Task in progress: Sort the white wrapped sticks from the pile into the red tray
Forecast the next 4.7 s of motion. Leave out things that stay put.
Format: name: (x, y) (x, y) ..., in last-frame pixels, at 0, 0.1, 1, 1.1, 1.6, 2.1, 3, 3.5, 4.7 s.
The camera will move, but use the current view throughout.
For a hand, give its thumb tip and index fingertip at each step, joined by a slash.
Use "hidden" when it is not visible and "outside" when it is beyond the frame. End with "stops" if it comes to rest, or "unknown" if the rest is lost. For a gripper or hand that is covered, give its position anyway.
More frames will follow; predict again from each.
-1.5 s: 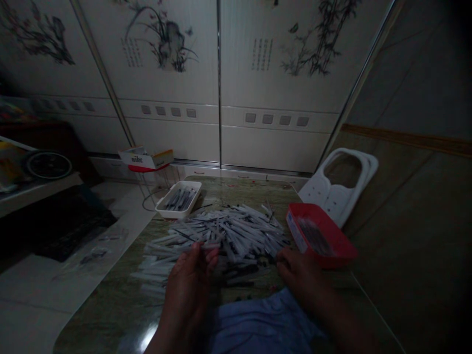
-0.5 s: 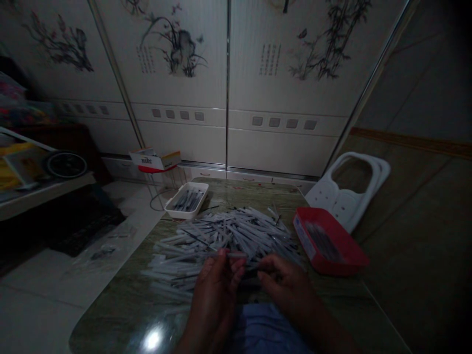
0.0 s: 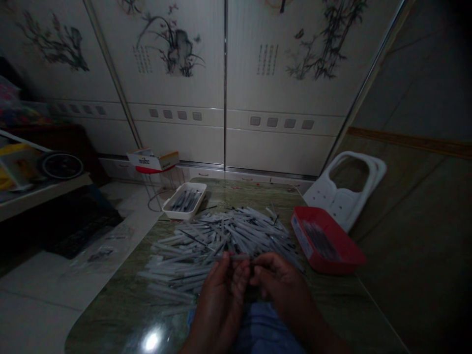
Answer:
white translucent pen-like stick: (235, 258) (235, 257) (238, 260) (238, 260) (237, 260) (239, 262) (237, 260) (237, 262) (245, 264)
left hand: (232, 256)/(232, 257) (232, 255)/(231, 257) (240, 256)/(238, 259) (240, 255)/(238, 260) (239, 254)/(240, 260) (241, 257)/(242, 262) (237, 254)/(238, 259) (239, 256)/(240, 259) (241, 257)/(244, 258)
right hand: (254, 266)/(253, 269) (258, 263)/(258, 265) (263, 269)/(262, 271) (263, 270)/(261, 272) (261, 271)/(260, 268) (261, 263)/(261, 278) (264, 267)/(261, 277) (261, 269)/(261, 280) (267, 264)/(268, 288)

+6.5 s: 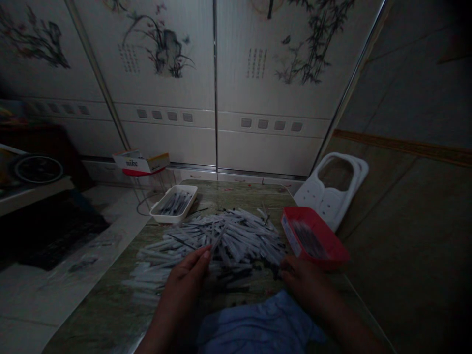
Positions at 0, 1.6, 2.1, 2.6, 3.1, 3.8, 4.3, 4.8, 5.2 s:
white translucent pen-like stick: (216, 242) (224, 249) (241, 259) (247, 264) (251, 267) (254, 269) (257, 270) (259, 257) (281, 249)
left hand: (211, 253)/(213, 249) (213, 252)/(215, 253) (224, 259)/(226, 264) (227, 261)/(228, 267) (240, 272)/(239, 275) (241, 276)/(237, 282) (244, 277)/(242, 283) (251, 270)/(250, 274) (249, 266)/(239, 255)
right hand: (287, 274)/(284, 275) (276, 252)/(274, 249) (276, 250)/(275, 249) (271, 253)/(269, 253) (269, 253)/(264, 256) (267, 257)/(265, 262) (270, 258)/(267, 262) unknown

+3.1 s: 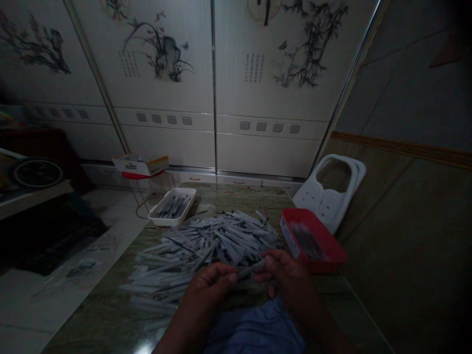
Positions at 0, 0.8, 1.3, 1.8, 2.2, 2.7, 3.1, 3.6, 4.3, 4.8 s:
white translucent pen-like stick: (249, 269) (252, 272) (255, 273) (257, 260) (279, 252) (308, 224) hidden hidden hidden hidden
left hand: (238, 275)/(237, 278) (239, 279)/(235, 286) (242, 280)/(240, 286) (248, 273)/(248, 277) (246, 269)/(237, 258) (208, 252)/(206, 252) (198, 250)/(199, 252) (181, 249)/(183, 251) (179, 256)/(178, 255) (178, 257)/(178, 257)

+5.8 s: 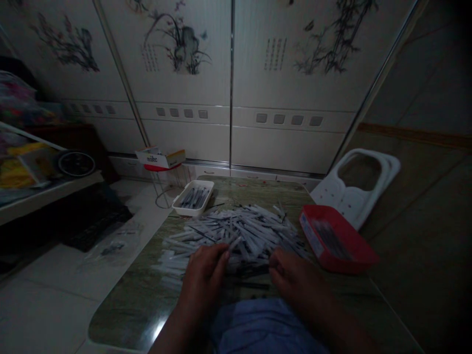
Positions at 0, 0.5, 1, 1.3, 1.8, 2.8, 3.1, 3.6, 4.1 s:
white translucent pen-like stick: (229, 247) (212, 242) (207, 246) (208, 246) (215, 248) (242, 257) (275, 280) (250, 259) (237, 252)
left hand: (229, 255)/(231, 249) (212, 239)/(213, 238) (207, 240)/(203, 242) (206, 242)/(202, 242) (212, 242)/(209, 243) (241, 255)/(239, 258) (269, 270)/(265, 275) (254, 261)/(250, 263) (237, 254)/(237, 255)
right hand: (275, 271)/(272, 272) (281, 288)/(276, 287) (289, 291)/(284, 295) (289, 291)/(288, 294) (280, 284)/(277, 288) (292, 247)/(285, 257) (312, 247)/(298, 251) (307, 242)/(303, 250) (308, 281)/(301, 279)

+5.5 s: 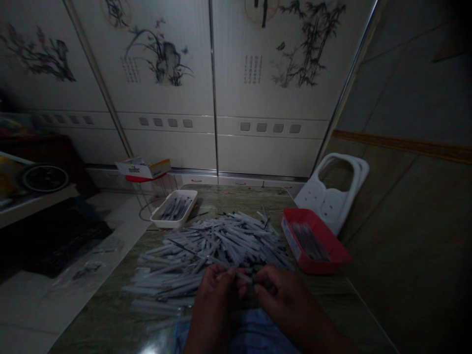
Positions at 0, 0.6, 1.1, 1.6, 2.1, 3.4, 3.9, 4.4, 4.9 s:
white translucent pen-like stick: (235, 273) (230, 271) (226, 271) (226, 271) (226, 271) (255, 278) (260, 266) (256, 267) (261, 266)
left hand: (238, 270)/(231, 274) (233, 268)/(230, 273) (228, 268)/(226, 272) (228, 268)/(225, 271) (225, 268)/(224, 273) (237, 267)/(249, 289) (236, 267)/(239, 292) (229, 265)/(238, 287) (239, 276)/(242, 294)
right hand: (259, 289)/(255, 294) (252, 273)/(251, 291) (249, 276)/(249, 287) (248, 276)/(249, 294) (248, 278)/(248, 288) (265, 258)/(258, 266) (268, 255)/(262, 264) (266, 256)/(263, 269) (270, 256)/(268, 271)

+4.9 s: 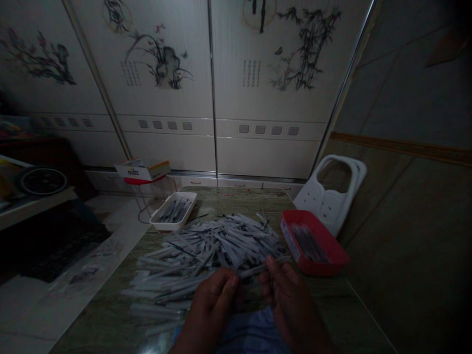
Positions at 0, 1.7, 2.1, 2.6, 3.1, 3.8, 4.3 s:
white translucent pen-like stick: (260, 268) (237, 251) (244, 256) (245, 259) (251, 263) (252, 268) (247, 266)
left hand: (238, 278)/(242, 296) (220, 264)/(219, 264) (224, 267)/(223, 265) (225, 268)/(225, 269) (230, 272)/(229, 272) (229, 273)/(230, 277) (231, 270)/(227, 280)

